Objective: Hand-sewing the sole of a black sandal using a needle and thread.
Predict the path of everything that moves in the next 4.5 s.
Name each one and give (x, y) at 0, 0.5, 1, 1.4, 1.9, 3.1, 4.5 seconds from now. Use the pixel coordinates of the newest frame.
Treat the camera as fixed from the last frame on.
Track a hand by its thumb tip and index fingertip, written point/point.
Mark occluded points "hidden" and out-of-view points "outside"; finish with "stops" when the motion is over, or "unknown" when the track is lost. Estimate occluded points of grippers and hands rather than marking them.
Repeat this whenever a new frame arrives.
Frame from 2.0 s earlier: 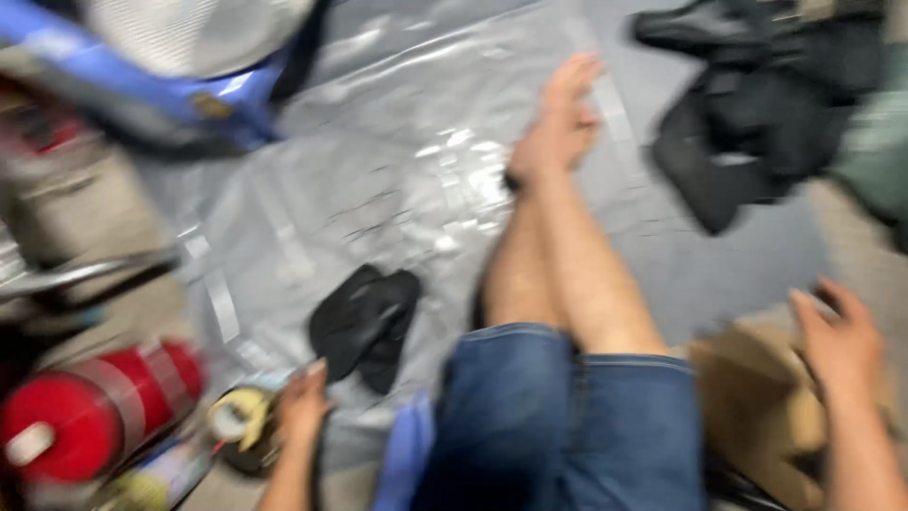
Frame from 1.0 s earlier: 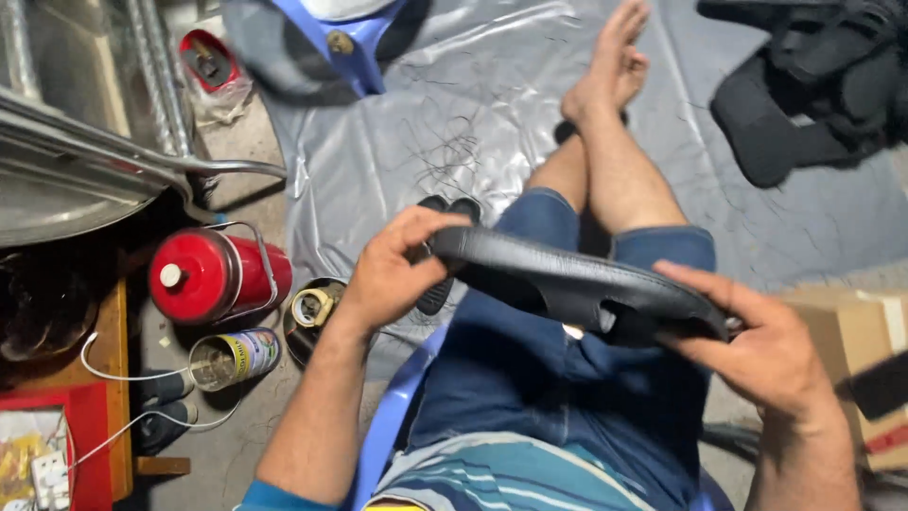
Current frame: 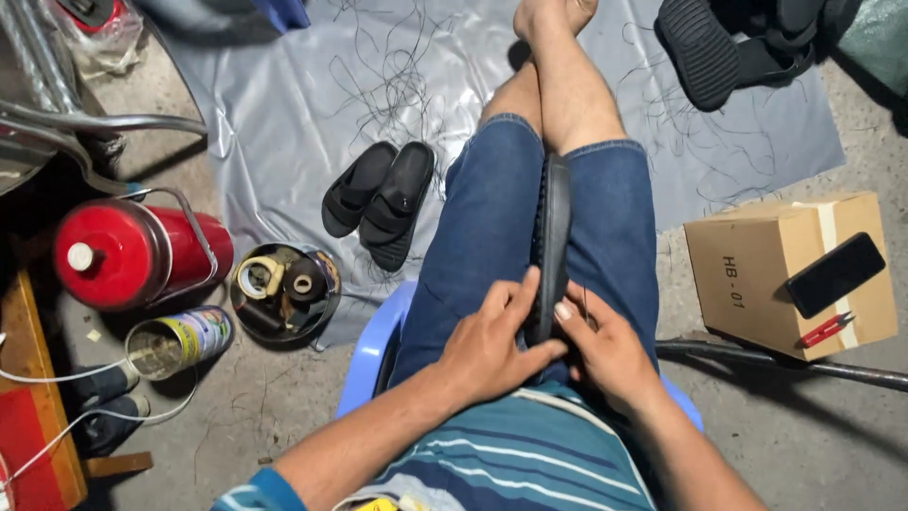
black slide sandal: (550, 244) (565, 224) (567, 225) (562, 230) (554, 225) (569, 236) (559, 244)
left hand: (552, 351)/(534, 269) (559, 339)/(554, 265) (557, 338)/(555, 271) (565, 340)/(560, 274) (572, 342)/(528, 235) (545, 309)/(557, 303) (536, 323)/(552, 294)
right hand: (557, 311)/(558, 284) (618, 331)/(578, 312) (618, 331)/(573, 312) (614, 331)/(576, 308) (585, 321)/(576, 302) (580, 336)/(576, 304) (579, 342)/(566, 310)

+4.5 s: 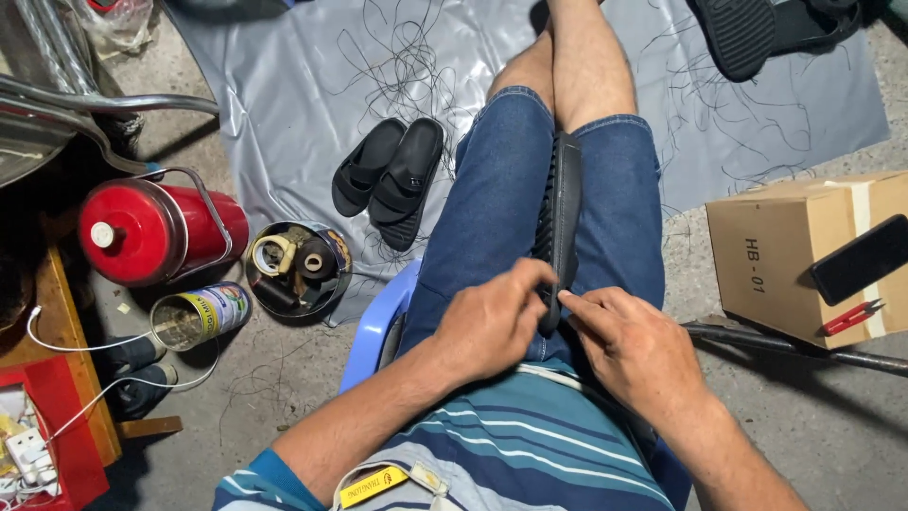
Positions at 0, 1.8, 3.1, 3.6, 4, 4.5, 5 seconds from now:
black slide sandal: (559, 227) (564, 238) (566, 207) (564, 222) stops
sewing awl with dark handle: hidden (678, 233) hidden (736, 32) (662, 156) (574, 305) (572, 305)
left hand: (532, 307)/(549, 278) (75, 311)/(39, 265) (555, 310)/(553, 246) (565, 338)/(555, 240) (549, 332)/(550, 263) stops
right hand: (577, 326)/(564, 294) (646, 231)/(639, 223) (595, 80)/(596, 85) (698, 39)/(701, 41) (671, 297)/(673, 258) (615, 329)/(571, 299) (617, 316)/(568, 300)

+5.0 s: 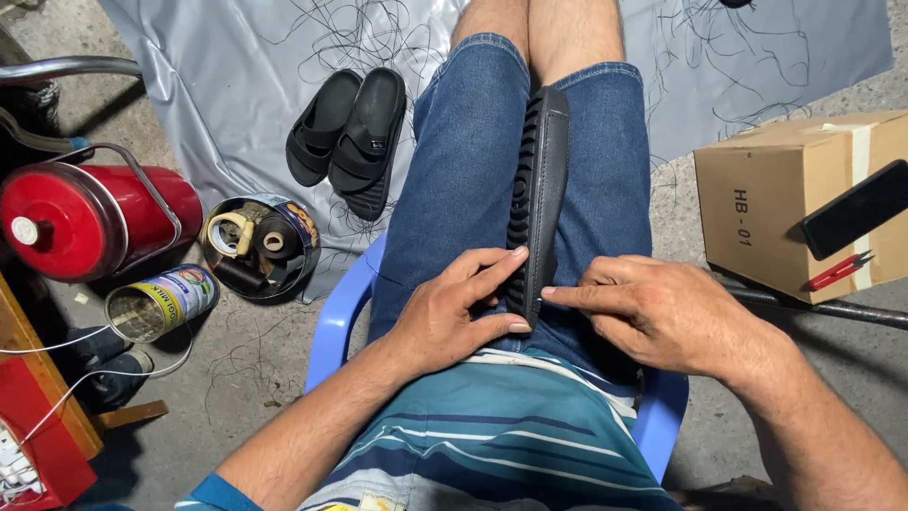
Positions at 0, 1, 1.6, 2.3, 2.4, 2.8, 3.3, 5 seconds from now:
sewing awl with dark handle: (548, 299) (547, 298) hidden hidden hidden (648, 339) (590, 329) hidden
thin black sewing thread: hidden hidden hidden hidden hidden (577, 313) (546, 335) hidden
left hand: (521, 329)/(522, 253) (534, 324)/(535, 253) (473, 342)/(481, 341) (506, 322)/(561, 285) (528, 319)/(550, 287) (552, 311)/(558, 302) (529, 330)/(540, 328) (514, 340)/(523, 305)
right hand: (597, 311)/(543, 294) (576, 311)/(546, 295) (579, 325)/(549, 296) (602, 347)/(565, 314) (663, 339)/(611, 294) (623, 360)/(600, 292) (559, 330)/(557, 326) (594, 335)/(588, 291)

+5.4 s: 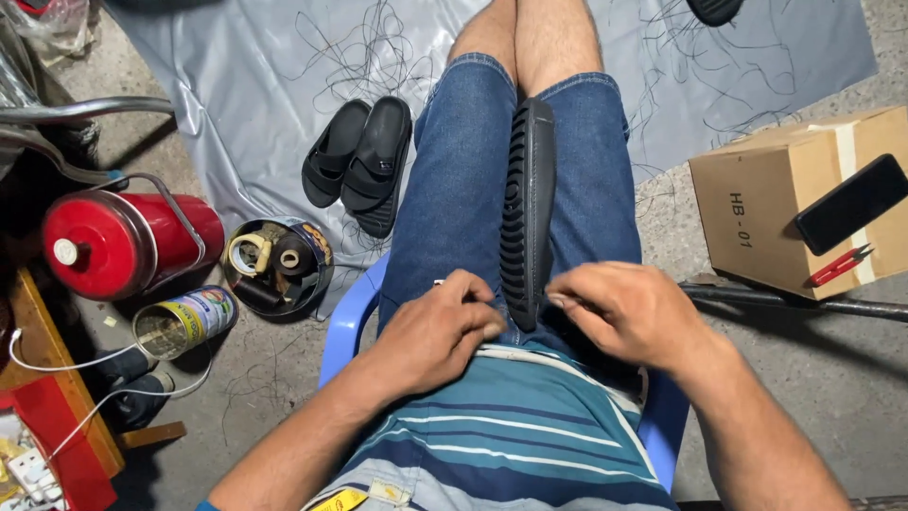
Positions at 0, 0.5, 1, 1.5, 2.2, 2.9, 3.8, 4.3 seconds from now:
sewing awl with dark handle: hidden (572, 294) (577, 294) (567, 303) (568, 304) (568, 304) (565, 292) (591, 294)
left hand: (497, 333)/(501, 334) (519, 335)/(511, 276) (515, 310)/(511, 267) (517, 317)/(511, 274) (514, 312)/(511, 271) (512, 309)/(509, 270) (499, 308)/(506, 280) (387, 270)/(400, 279)
right hand: (558, 310)/(549, 294) (541, 290)/(534, 286) (547, 306)/(548, 287) (537, 312)/(542, 302) (539, 315)/(541, 308) (536, 312)/(538, 306) (534, 299)/(533, 302) (600, 325)/(572, 276)

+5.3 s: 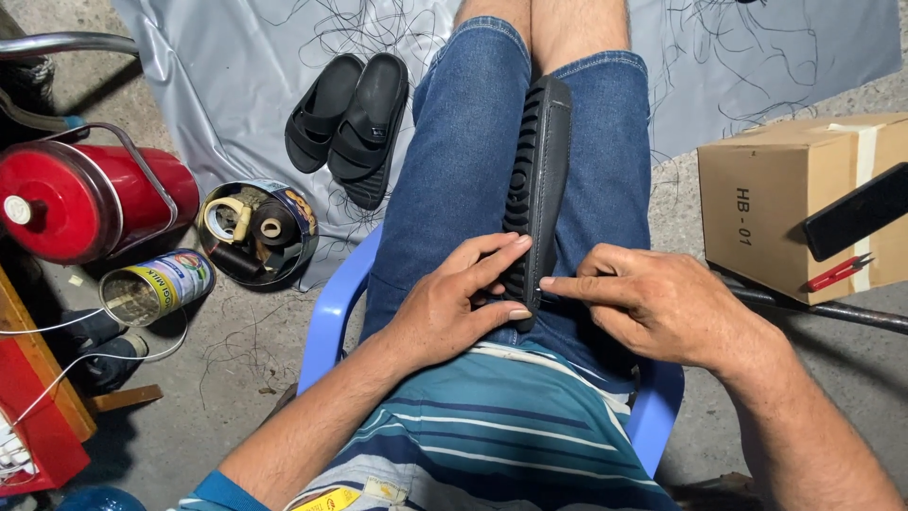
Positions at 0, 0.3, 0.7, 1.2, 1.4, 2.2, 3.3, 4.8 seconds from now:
sewing awl with dark handle: hidden hidden hidden hidden hidden (608, 282) (831, 224) (548, 284)
left hand: (519, 313)/(526, 243) (518, 313)/(526, 242) (524, 312)/(536, 246) (521, 310)/(520, 249) (479, 327)/(487, 325) (533, 312)/(551, 267) (511, 331)/(528, 315) (521, 312)/(528, 234)
right hand: (599, 300)/(543, 282) (601, 305)/(541, 282) (584, 302)/(545, 284) (567, 304)/(549, 285) (570, 311)/(547, 285) (659, 315)/(609, 268) (860, 194)/(858, 176) (598, 294)/(544, 277)

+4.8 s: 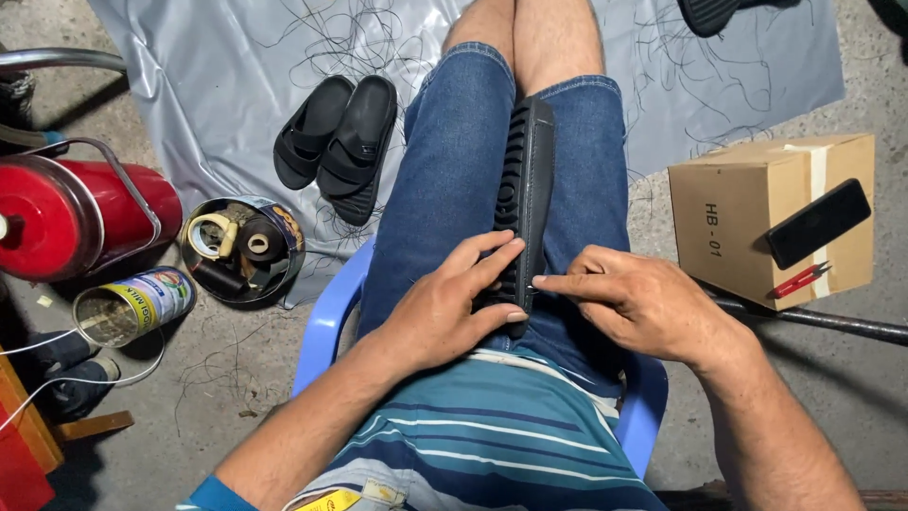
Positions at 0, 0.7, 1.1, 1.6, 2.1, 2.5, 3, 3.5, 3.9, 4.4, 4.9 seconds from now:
black slide sandal: (525, 213) (528, 211) (524, 209) (518, 204) (526, 214) (528, 200) (522, 209) (525, 213) (525, 214) (522, 222) (514, 239)
sewing awl with dark handle: (539, 290) hidden hidden hidden hidden (588, 268) (585, 302) (699, 298) (643, 301) (577, 304) (573, 313)
thin black sewing thread: hidden hidden hidden hidden hidden (565, 279) (533, 293) (540, 293) (545, 292) hidden hidden
left hand: (514, 317)/(520, 243) (512, 311)/(520, 246) (514, 302)/(514, 240) (501, 331)/(513, 321) (495, 306)/(543, 273) (548, 303)/(551, 273) (522, 288)/(528, 276) (515, 319)/(522, 314) (489, 319)/(497, 313) (503, 337)/(506, 285) (492, 363)/(480, 253)
right hand: (586, 299)/(535, 283) (569, 304)/(534, 283) (551, 297)/(535, 285) (555, 302)/(535, 290) (571, 315)/(540, 290) (637, 298)/(583, 258) (543, 298)/(537, 302) (716, 224)/(712, 253) (565, 294)/(553, 280) (533, 286)/(528, 283) (528, 321)/(547, 274)

